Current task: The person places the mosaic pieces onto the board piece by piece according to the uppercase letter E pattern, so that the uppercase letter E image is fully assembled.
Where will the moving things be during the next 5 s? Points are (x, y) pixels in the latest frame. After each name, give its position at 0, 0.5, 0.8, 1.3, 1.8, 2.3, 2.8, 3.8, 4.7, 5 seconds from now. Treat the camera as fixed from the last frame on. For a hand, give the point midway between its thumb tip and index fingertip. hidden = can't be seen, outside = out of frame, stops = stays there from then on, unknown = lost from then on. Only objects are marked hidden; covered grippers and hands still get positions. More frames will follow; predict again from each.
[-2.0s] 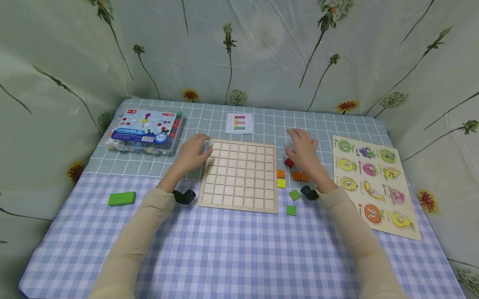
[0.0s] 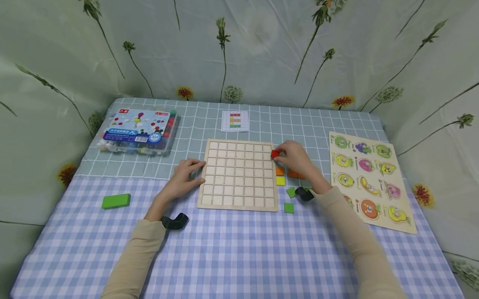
red square tile: (275, 154) (257, 150) (247, 152) (238, 154) (233, 153) stops
right hand: (273, 156) (254, 152) (245, 153) (234, 154) (230, 154) (229, 153) (255, 147) (286, 148) (286, 150) (282, 149)

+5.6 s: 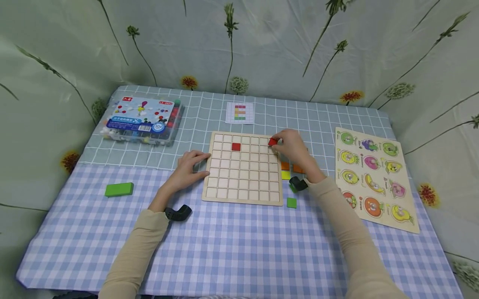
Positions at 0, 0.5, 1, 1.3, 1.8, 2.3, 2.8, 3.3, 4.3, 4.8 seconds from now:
red square tile: (272, 142) (260, 143) (252, 146) (248, 147) stops
right hand: (271, 143) (258, 144) (249, 146) (245, 147) (242, 148) (252, 144) (275, 144) (294, 146) (303, 150) (298, 151)

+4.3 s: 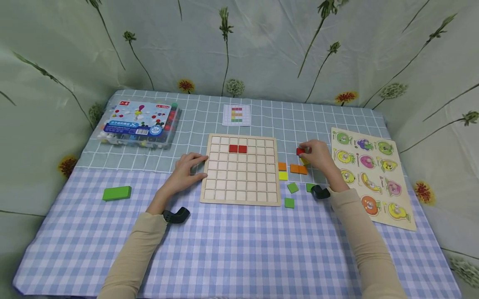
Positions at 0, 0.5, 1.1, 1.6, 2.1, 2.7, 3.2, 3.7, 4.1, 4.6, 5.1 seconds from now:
red square tile: (300, 151) (296, 151) (274, 147) (261, 146) (255, 149) stops
right hand: (299, 150) (295, 151) (272, 148) (258, 146) (252, 149) (248, 149) (254, 148) (278, 149) (292, 151) (301, 153) (303, 156)

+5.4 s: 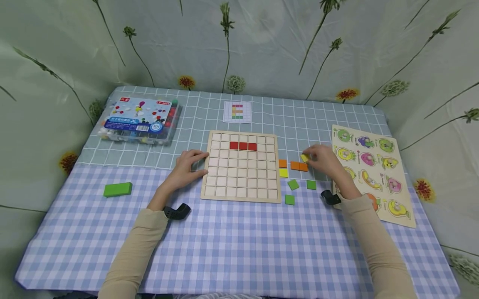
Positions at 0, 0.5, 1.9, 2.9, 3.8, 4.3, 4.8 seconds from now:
yellow square tile: (305, 158) (305, 156) (259, 151) (239, 153) (233, 153) stops
right hand: (304, 157) (305, 157) (257, 152) (237, 153) (233, 153) (253, 152) (273, 154)

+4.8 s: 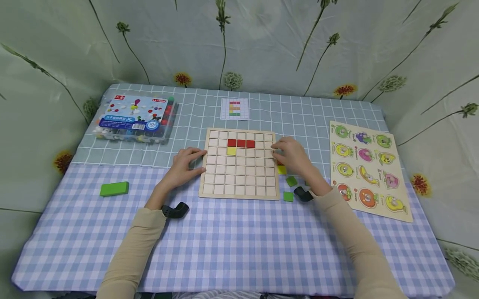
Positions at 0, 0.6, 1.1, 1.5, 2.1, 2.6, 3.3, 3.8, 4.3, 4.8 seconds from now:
orange square tile: (281, 161) (281, 161) (281, 160) (282, 158) (265, 154) (250, 154) (238, 158) (232, 160) stops
right hand: (270, 151) (275, 156) (278, 160) (279, 158) (263, 154) (248, 155) (235, 159) (229, 160) (237, 157) (265, 156)

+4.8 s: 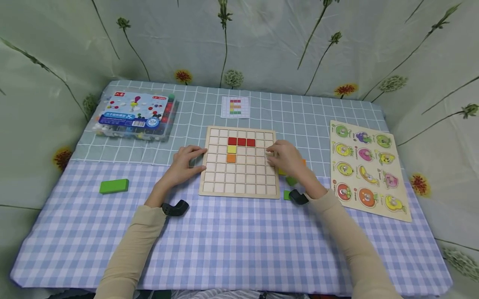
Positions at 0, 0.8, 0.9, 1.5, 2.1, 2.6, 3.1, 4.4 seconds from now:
orange square tile: hidden hidden hidden (293, 161) (285, 158) (268, 156) (256, 155) (243, 158)
right hand: (265, 155) (286, 157) (286, 157) (289, 161) (281, 159) (264, 157) (252, 156) (238, 159)

